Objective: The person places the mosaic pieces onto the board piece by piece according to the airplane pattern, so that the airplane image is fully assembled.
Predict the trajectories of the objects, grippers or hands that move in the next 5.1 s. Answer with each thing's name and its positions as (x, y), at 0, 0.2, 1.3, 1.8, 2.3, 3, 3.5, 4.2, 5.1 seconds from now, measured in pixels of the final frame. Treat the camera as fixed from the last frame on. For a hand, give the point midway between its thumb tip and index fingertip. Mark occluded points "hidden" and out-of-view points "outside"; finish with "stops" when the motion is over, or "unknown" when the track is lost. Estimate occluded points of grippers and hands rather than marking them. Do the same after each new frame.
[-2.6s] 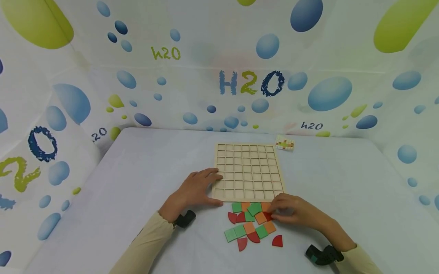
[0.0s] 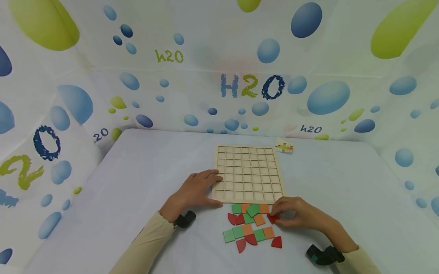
red quarter-circle mosaic piece: (272, 218) (274, 217) (277, 201) (277, 196) (277, 190) (276, 184) (277, 181) stops
right hand: (269, 220) (270, 218) (274, 204) (274, 199) (275, 193) (274, 187) (273, 183) (270, 180) (270, 178)

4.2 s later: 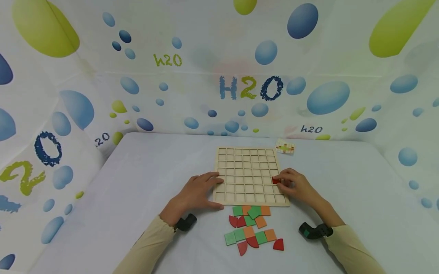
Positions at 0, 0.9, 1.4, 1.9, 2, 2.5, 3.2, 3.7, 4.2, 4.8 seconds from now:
right hand: (271, 182) (271, 180) (272, 175) (273, 177) (273, 177) (271, 180) (270, 180) (272, 180) (271, 182) (265, 194)

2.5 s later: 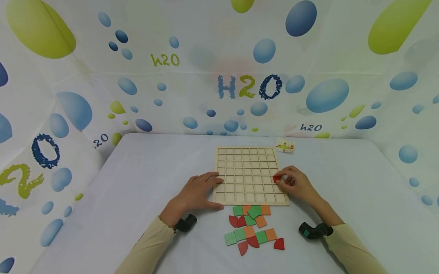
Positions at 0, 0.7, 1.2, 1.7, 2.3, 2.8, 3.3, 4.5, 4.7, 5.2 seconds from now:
right hand: (271, 180) (270, 180) (271, 179) (270, 182) (265, 193) (263, 205) (262, 210) (262, 215) (263, 214) (264, 210)

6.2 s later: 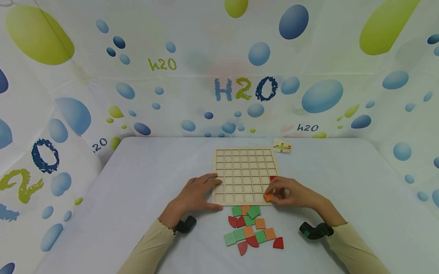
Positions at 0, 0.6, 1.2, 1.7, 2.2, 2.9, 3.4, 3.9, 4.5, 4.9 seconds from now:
orange square mosaic piece: (270, 197) (272, 187) (273, 179) (272, 175) (272, 173) (272, 172) (272, 172) (271, 172) (272, 169) (272, 169)
right hand: (264, 198) (268, 188) (267, 180) (266, 176) (267, 173) (266, 175) (266, 179) (265, 180) (262, 191) (264, 202)

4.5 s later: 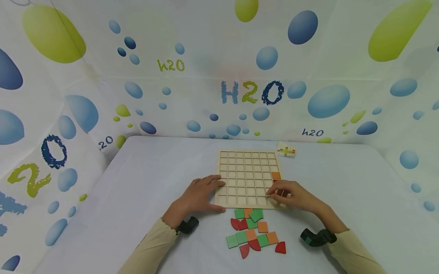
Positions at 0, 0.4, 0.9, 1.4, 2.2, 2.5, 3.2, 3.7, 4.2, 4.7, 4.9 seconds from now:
red quarter-circle mosaic piece: (281, 248) (281, 248) (281, 248) (281, 248) (282, 248) (281, 248) (281, 248) (283, 247) (298, 261) stops
right hand: (265, 196) (266, 207) (273, 227) (278, 241) (276, 245) (275, 246) (274, 248) (276, 247) (275, 248) (279, 249) (282, 250)

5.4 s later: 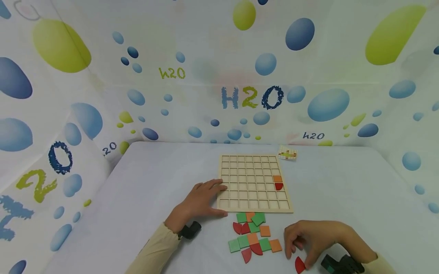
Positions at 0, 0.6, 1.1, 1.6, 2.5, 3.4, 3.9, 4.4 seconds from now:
red quarter-circle mosaic piece: (300, 265) (292, 260) (290, 252) (286, 242) (277, 219) (276, 193) (278, 185) (279, 181)
right hand: (290, 262) (285, 261) (283, 257) (279, 246) (269, 224) (269, 196) (270, 186) (273, 180)

